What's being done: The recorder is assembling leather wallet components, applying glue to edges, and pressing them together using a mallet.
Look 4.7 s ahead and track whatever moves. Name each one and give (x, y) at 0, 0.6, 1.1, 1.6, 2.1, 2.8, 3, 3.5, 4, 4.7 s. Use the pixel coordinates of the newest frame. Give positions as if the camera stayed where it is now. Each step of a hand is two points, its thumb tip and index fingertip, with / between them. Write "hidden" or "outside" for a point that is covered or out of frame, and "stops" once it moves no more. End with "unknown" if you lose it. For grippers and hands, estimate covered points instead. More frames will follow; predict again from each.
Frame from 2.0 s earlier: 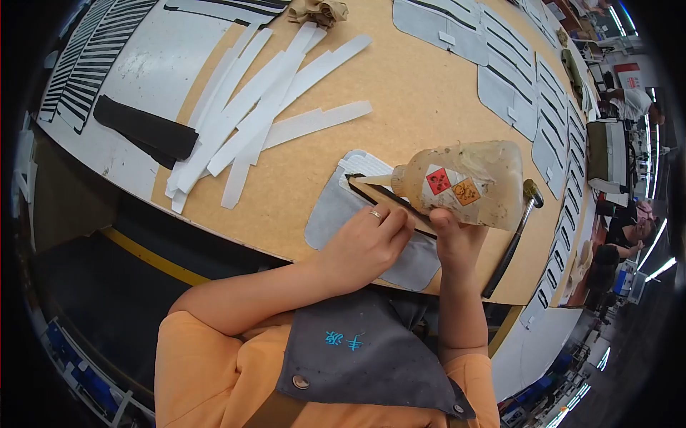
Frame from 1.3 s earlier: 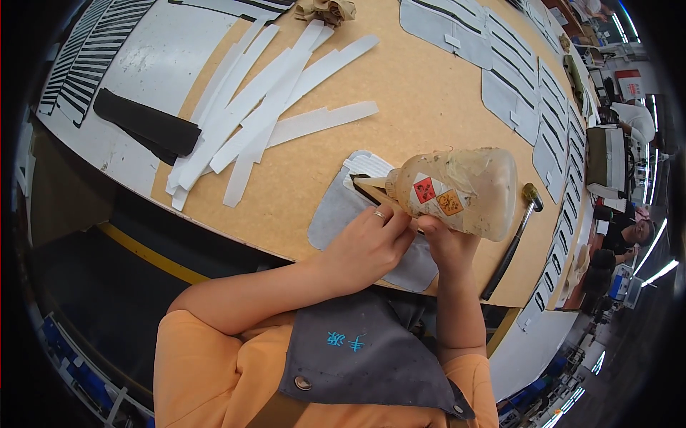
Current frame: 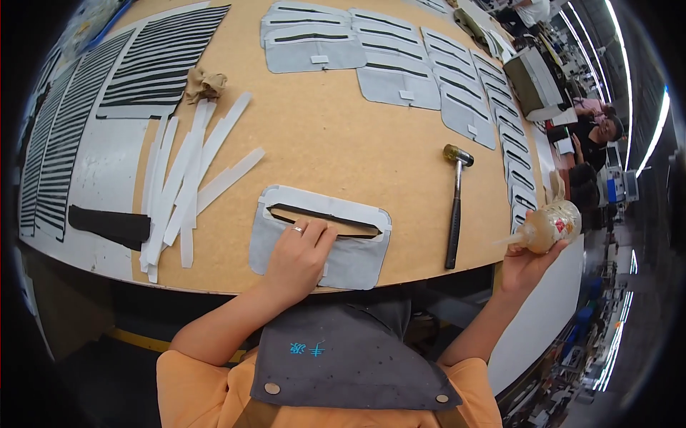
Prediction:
translucent glue bottle: (549, 227) (486, 235) (495, 242) (504, 248) stops
grey slotted wallet panel: (320, 238) (372, 197) (465, 131) (526, 139) (534, 158) (480, 53) (438, 60) (448, 50) stops
grey slotted wallet panel: (467, 120) (467, 120) (467, 120) (467, 120) (467, 120) (390, 147) (386, 155) (395, 139) (360, 149) (321, 202)
bunch of grey wallet panels: (450, 68) (450, 68) (450, 68) (450, 68) (447, 76) (337, 89) (330, 96) (334, 90) (341, 94) (341, 94)
left hand: (321, 251)/(331, 233) (358, 203)/(370, 195) (364, 196)/(378, 180) (434, 87)/(427, 70) (435, 59)/(421, 51) (300, 85)/(297, 69) (289, 95)/(283, 81) (297, 80)/(286, 61) (317, 151)/(316, 118) (355, 216)/(361, 192)
right hand: (566, 243)/(547, 216) (469, 230)/(495, 208) (493, 146)/(499, 131) (553, 152)/(561, 136) (562, 174)/(567, 161) (512, 63)/(519, 51) (465, 67)/(474, 56) (434, 98)/(432, 91) (400, 127)/(404, 125) (376, 187)/(380, 164)

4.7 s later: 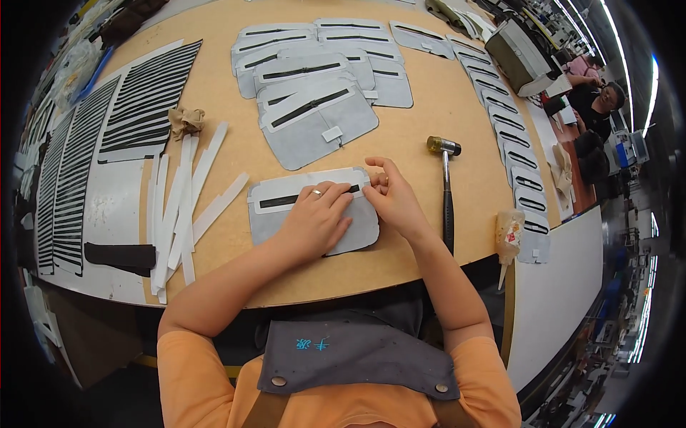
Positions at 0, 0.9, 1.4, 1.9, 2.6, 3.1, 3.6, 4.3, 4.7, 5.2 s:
grey slotted wallet panel: (313, 212) (311, 228) (310, 222) (311, 218) (334, 225) (336, 229) (332, 228) (319, 230) (317, 230) (313, 231)
left hand: (346, 221)/(349, 197) (349, 226)/(357, 197) (348, 224)/(355, 194) (329, 221)/(336, 193) (270, 219)/(268, 195) (266, 211)/(266, 203) (264, 209)/(262, 196) (319, 228)/(320, 201) (329, 204)/(337, 192) (323, 213)/(333, 196)
right hand: (364, 190)/(365, 166) (374, 213)/(373, 200) (374, 210)/(372, 198) (377, 208)/(375, 196) (301, 240)/(283, 224) (299, 243)/(281, 223) (319, 212)/(296, 196) (354, 189)/(352, 175) (358, 194)/(351, 181) (351, 202)/(344, 192)

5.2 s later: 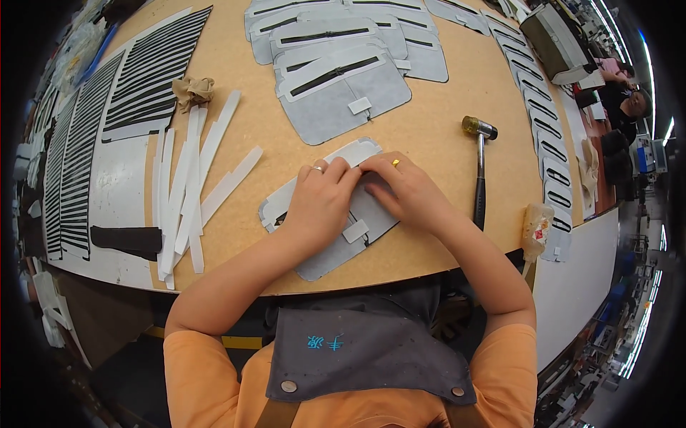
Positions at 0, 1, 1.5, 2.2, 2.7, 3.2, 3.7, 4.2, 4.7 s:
grey slotted wallet panel: (332, 208) (330, 211) (330, 211) (330, 209) (340, 210) (338, 209) (332, 211) (340, 207) (323, 189)
left hand: (345, 191)/(358, 174) (318, 211)/(324, 198) (318, 218)/(329, 199) (319, 224)/(328, 198) (302, 226)/(307, 206) (280, 254)/(287, 226) (314, 224)/(326, 194) (311, 182)/(305, 158) (357, 263)/(353, 253)
right hand: (377, 182)/(370, 170) (352, 200)/(339, 194) (360, 214)/(347, 207) (381, 202)/(362, 183) (341, 213)/(324, 200) (324, 237)/(302, 225) (360, 202)/(346, 188) (393, 170)/(389, 159) (416, 195)/(414, 186)

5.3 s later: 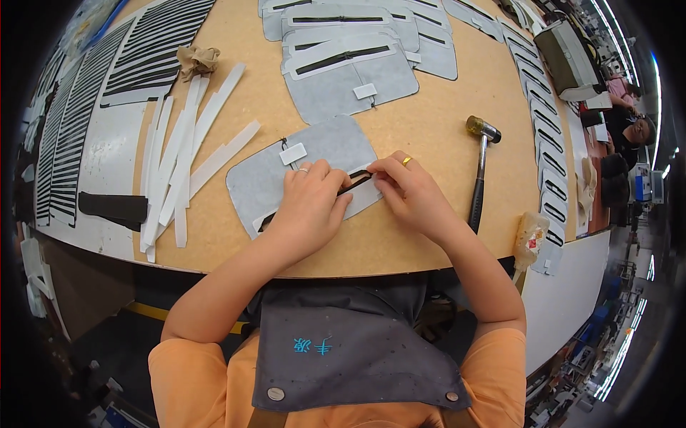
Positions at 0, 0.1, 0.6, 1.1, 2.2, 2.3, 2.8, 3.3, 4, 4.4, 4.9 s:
left hand: (340, 197)/(345, 185) (343, 196)/(351, 185) (343, 204)/(353, 187) (320, 221)/(334, 200) (299, 224)/(310, 212) (300, 225)/(309, 213) (299, 231)/(313, 218) (298, 234)/(315, 217) (271, 255)/(279, 235) (271, 257)/(275, 243) (315, 250)/(320, 223)
right hand: (380, 183)/(374, 172) (380, 183)/(372, 174) (379, 194)/(370, 180) (376, 206)/(361, 187) (344, 215)/(325, 210) (344, 215)/(326, 211) (347, 231)/(329, 221) (372, 219)/(349, 204) (327, 244)/(304, 224) (322, 248)/(298, 231) (342, 216)/(328, 206)

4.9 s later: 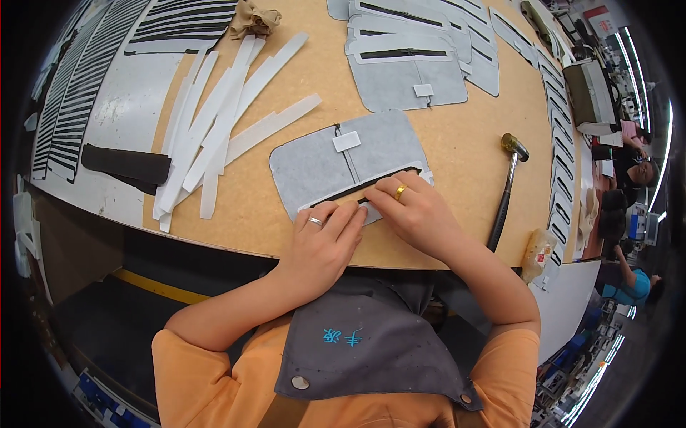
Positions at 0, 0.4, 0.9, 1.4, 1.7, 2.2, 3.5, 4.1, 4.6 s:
grey slotted wallet panel: (350, 171) (350, 171) (348, 171) (350, 170) (349, 171) (350, 173) (353, 170) (352, 169) (365, 175)
left hand: (350, 238)/(362, 211) (348, 237)/(362, 210) (346, 238)/(363, 209) (349, 237)/(360, 205) (348, 239)/(357, 211) (351, 241)/(356, 211) (342, 221)/(360, 201) (336, 228)/(358, 204) (349, 251)/(364, 225)
right hand: (383, 207)/(373, 195) (382, 204)/(373, 188) (377, 197)/(374, 187) (374, 201)/(371, 193) (377, 207)/(369, 199) (380, 232)/(370, 219) (389, 228)/(378, 197) (396, 222)/(394, 193) (497, 226)/(509, 199)

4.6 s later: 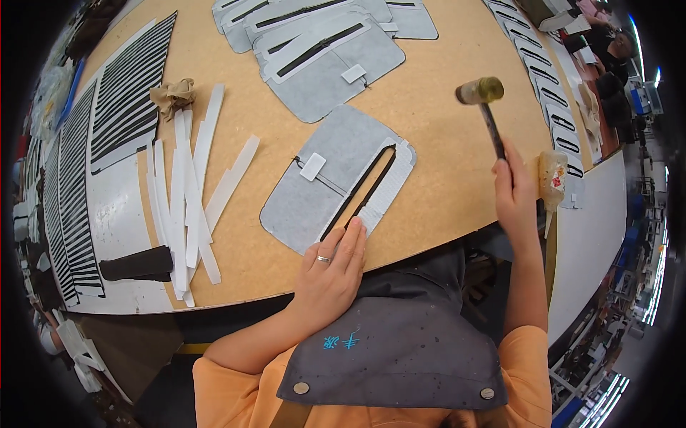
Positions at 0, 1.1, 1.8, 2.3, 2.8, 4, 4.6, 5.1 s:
translucent glue bottle: (552, 179) (552, 179) (552, 179) (552, 179) (552, 179) (545, 161) (492, 167) (492, 152)
black-handled mallet: (496, 141) (407, 226) (411, 205) (390, 207) (435, 229) (500, 150) stops
grey slotted wallet panel: (338, 182) (337, 180) (335, 180) (334, 179) (331, 180) (328, 191) (329, 200) (330, 199)
left hand: (354, 258)/(357, 230) (354, 258)/(356, 231) (343, 236)/(346, 199) (336, 232)/(335, 205) (332, 232)/(329, 209) (371, 209)/(371, 186) (379, 195)/(378, 190) (381, 196)/(379, 193)
right hand: (495, 171)/(496, 137) (434, 254)/(412, 221) (423, 236)/(395, 196) (415, 238)/(381, 202) (423, 244)/(402, 206) (562, 189)/(539, 136) (477, 198)/(491, 140) (496, 160)/(490, 130)

